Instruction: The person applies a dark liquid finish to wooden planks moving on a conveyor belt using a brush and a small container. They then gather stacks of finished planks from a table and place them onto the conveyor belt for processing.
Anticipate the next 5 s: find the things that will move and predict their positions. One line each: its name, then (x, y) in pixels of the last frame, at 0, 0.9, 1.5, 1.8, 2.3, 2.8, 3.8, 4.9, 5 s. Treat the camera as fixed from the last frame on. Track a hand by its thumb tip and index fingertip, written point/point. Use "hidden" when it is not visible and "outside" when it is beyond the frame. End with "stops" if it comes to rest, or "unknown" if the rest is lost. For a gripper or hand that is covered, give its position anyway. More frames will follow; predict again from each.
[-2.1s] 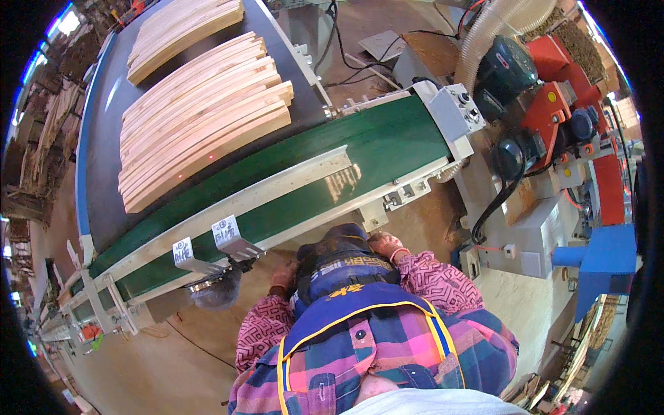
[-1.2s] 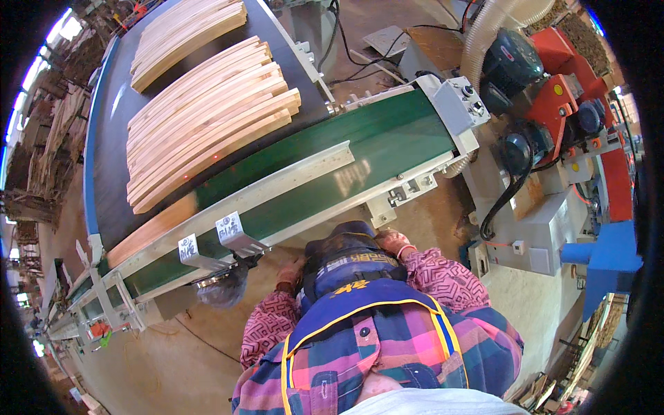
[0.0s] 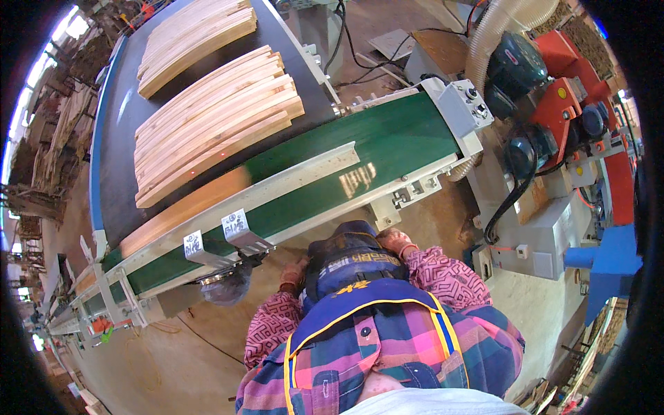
left hand: (309, 265)/(305, 260) (307, 263)/(304, 261) (309, 268)/(309, 262) (311, 269)/(313, 258) (314, 265)/(310, 262) (308, 265)/(305, 263) (374, 242)/(370, 240) (503, 329)/(501, 331) (509, 328)/(507, 330)
right hand: (376, 241)/(377, 240) (375, 242)/(377, 240) (377, 240)/(380, 239) (379, 240)/(381, 239) (380, 240)/(383, 238) (373, 241)/(374, 238) (437, 293)/(432, 294) (466, 360)/(464, 358) (473, 369)/(472, 368)

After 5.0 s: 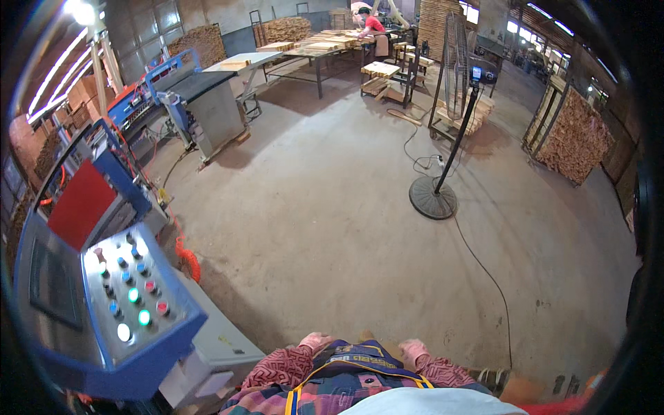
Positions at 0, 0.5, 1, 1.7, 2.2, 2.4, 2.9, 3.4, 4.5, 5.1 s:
left hand: (328, 344)/(332, 339) (316, 263)/(317, 263) (329, 180)/(325, 186) (311, 125)/(312, 128) (316, 104)/(315, 108) (317, 93)/(316, 97) (322, 82)/(323, 84) (335, 66)/(335, 68) (338, 44)/(332, 44) (349, 40)/(343, 43)
right hand: (405, 351)/(404, 349) (385, 250)/(382, 248) (383, 184)/(382, 184) (354, 123)/(354, 124) (354, 100)/(354, 103) (350, 88)/(352, 91) (354, 79)/(354, 81) (355, 68)/(355, 70) (358, 39)/(359, 39) (356, 36)/(357, 39)

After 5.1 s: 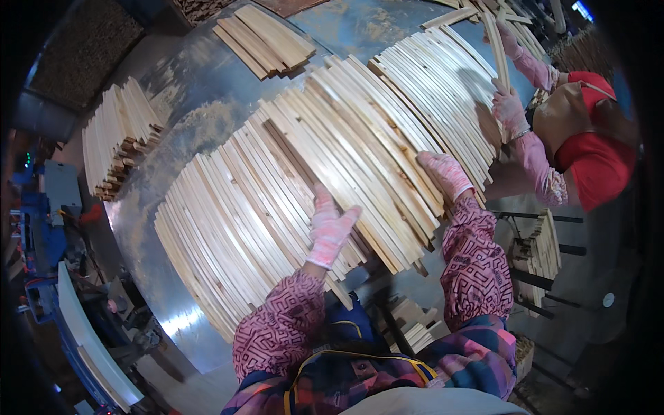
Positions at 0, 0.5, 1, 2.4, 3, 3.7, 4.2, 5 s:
bundle of knotty wooden slats: (358, 166) (348, 158) (329, 151) (306, 248) (294, 253) outside outside outside
left hand: (356, 209)/(316, 191) (336, 165)/(295, 164) (326, 191)/(256, 148) (304, 305)/(312, 303) (241, 200)/(250, 195) (355, 413)/(375, 386) (350, 410)/(355, 388) (323, 361)/(318, 358)
right hand: (421, 154)/(415, 158) (381, 120)/(407, 126) (393, 105)/(403, 112) (236, 225)/(240, 197) (315, 269)/(350, 262) outside outside (368, 385)/(383, 383)

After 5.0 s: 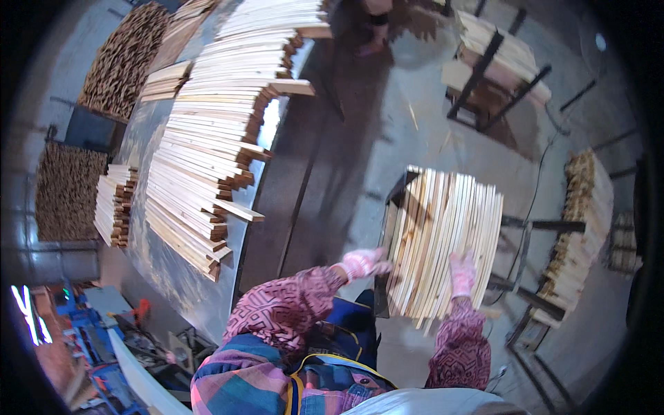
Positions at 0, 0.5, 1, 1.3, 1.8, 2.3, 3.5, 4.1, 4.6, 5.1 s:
bundle of knotty wooden slats: (444, 242) (427, 238) stops
single wooden slat: hidden hidden hidden (226, 81) (220, 87) (194, 133) (483, 248) (478, 227) hidden hidden
bundle of pale wooden slats: (191, 215) (191, 215) (191, 215) (191, 215) (191, 215) (191, 215) (191, 215) (191, 215) (191, 215) (185, 200)
left hand: (383, 257)/(382, 261) (284, 259)/(284, 237) (254, 213)/(250, 205) (257, 189)/(253, 188) (260, 180)/(255, 177) (184, 155)/(166, 122) (310, 301)/(315, 272) (330, 300)/(328, 276) (219, 252)/(204, 252) (183, 239)/(189, 238)
right hand: (451, 255)/(467, 246) (313, 159)/(316, 143) (269, 88)/(252, 88) (272, 84)/(256, 88) (246, 86)/(253, 79) (261, 86)/(245, 81) (455, 264)/(464, 264) (459, 231)/(468, 229) (261, 207)/(259, 181) (240, 207)/(245, 175)

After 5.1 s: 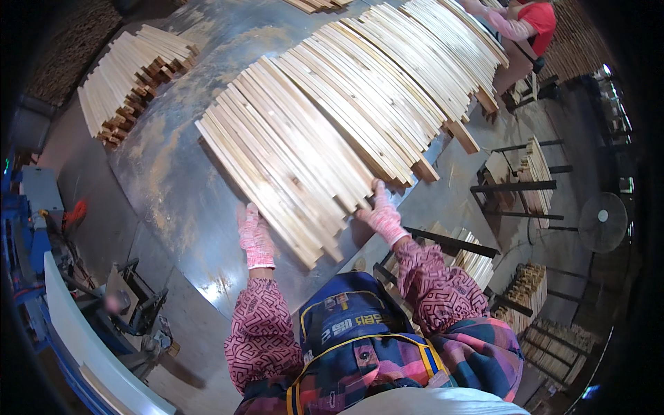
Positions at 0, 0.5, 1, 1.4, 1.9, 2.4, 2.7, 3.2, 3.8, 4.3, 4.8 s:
single wooden slat: hidden hidden hidden (359, 102) (361, 105) (443, 104) (504, 271) (460, 304) hidden hidden hidden
bundle of pale wooden slats: (285, 161) (270, 164) (271, 166) (271, 166) (271, 166) (271, 166) (271, 166) (271, 166) (271, 166) (263, 163) (246, 179)
left hand: (246, 206)/(240, 201) (236, 204)/(219, 198) (234, 203)/(220, 198) (233, 205)/(224, 208) (235, 213)/(226, 219) (237, 207)/(233, 213) (218, 206)/(212, 214) (229, 216)/(222, 218) (239, 227)/(220, 228) (226, 196)/(211, 193) (250, 212)/(249, 209)
right hand: (358, 212)/(376, 181) (345, 166)/(348, 160) (414, 164)/(399, 146) (400, 151)/(396, 130) (393, 130)/(387, 118) (478, 192)/(483, 179) (479, 318)/(482, 319) (436, 327)/(435, 330) (419, 246)/(411, 237) (326, 141)/(324, 136) (301, 151)/(302, 154)

